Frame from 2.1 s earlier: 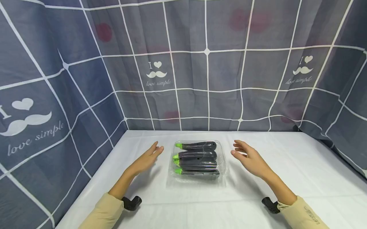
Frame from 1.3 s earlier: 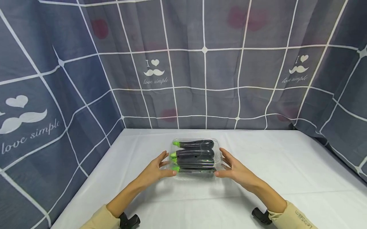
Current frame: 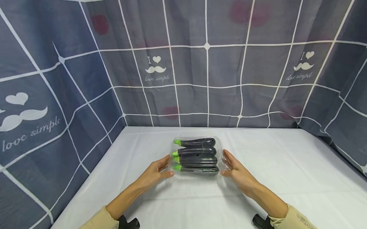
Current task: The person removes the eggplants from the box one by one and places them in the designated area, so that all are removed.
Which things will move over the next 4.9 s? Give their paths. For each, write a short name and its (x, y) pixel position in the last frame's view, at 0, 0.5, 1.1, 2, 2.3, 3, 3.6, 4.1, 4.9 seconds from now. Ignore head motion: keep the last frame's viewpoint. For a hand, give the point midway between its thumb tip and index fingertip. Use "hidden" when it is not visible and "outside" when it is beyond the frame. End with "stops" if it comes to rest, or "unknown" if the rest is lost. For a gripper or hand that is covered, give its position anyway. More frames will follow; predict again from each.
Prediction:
left hand: (170, 164) (170, 163) (169, 163) (166, 163) (166, 163) (166, 163) (166, 162) (170, 155) (171, 157)
right hand: (223, 162) (223, 162) (222, 162) (225, 159) (220, 161) (218, 162) (218, 159) (206, 136) (189, 137)

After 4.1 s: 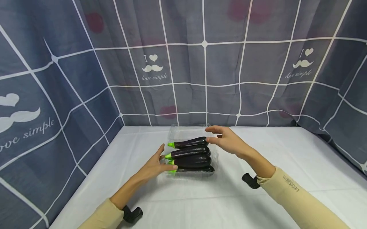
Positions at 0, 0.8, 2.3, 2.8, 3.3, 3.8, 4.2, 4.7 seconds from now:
dark purple eggplant with green stem: (190, 143) (190, 144) (189, 137) (203, 130) (210, 134) (219, 139) (227, 152) (228, 163)
right hand: (204, 136) (187, 137) (190, 136) (200, 127) (206, 130) (216, 138) (223, 151) (222, 162)

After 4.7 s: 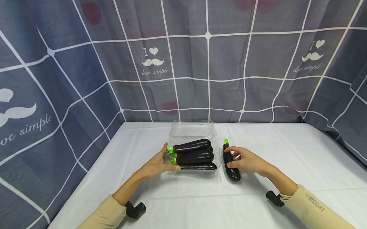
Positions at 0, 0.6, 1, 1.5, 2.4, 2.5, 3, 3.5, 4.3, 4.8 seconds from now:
right hand: (225, 160) (225, 159) (225, 157) (226, 159) (226, 160) (226, 160) (228, 159) (231, 158) (227, 160) (227, 153)

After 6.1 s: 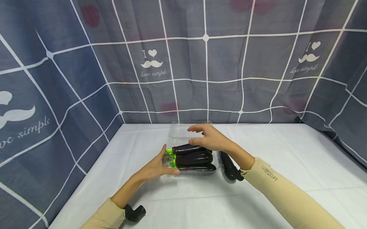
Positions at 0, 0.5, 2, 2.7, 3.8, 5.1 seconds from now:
dark purple eggplant with green stem: (190, 148) (190, 148) (189, 147) (195, 135) (221, 133) (240, 160)
right hand: (187, 137) (182, 140) (185, 147) (189, 134) (216, 133) (235, 156)

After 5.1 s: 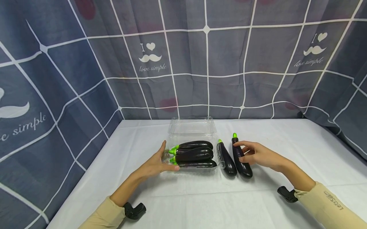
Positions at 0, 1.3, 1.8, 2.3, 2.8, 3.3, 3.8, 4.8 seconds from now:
right hand: (236, 153) (235, 157) (237, 157) (237, 156) (238, 156) (238, 157) (241, 154) (237, 142)

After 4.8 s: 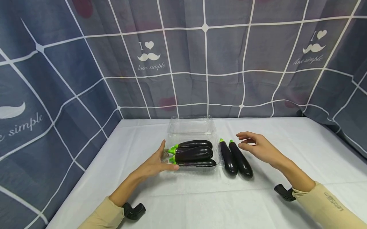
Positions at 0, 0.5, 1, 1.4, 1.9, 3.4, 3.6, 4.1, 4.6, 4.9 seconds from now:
dark purple eggplant with green stem: (193, 153) (193, 153) (193, 153) (192, 153) (191, 151) (221, 139) (228, 138) (249, 144) (255, 151) (255, 157)
right hand: (237, 141) (212, 145) (189, 149) (180, 151) (187, 152) (217, 133) (223, 133) (244, 137) (252, 146) (250, 151)

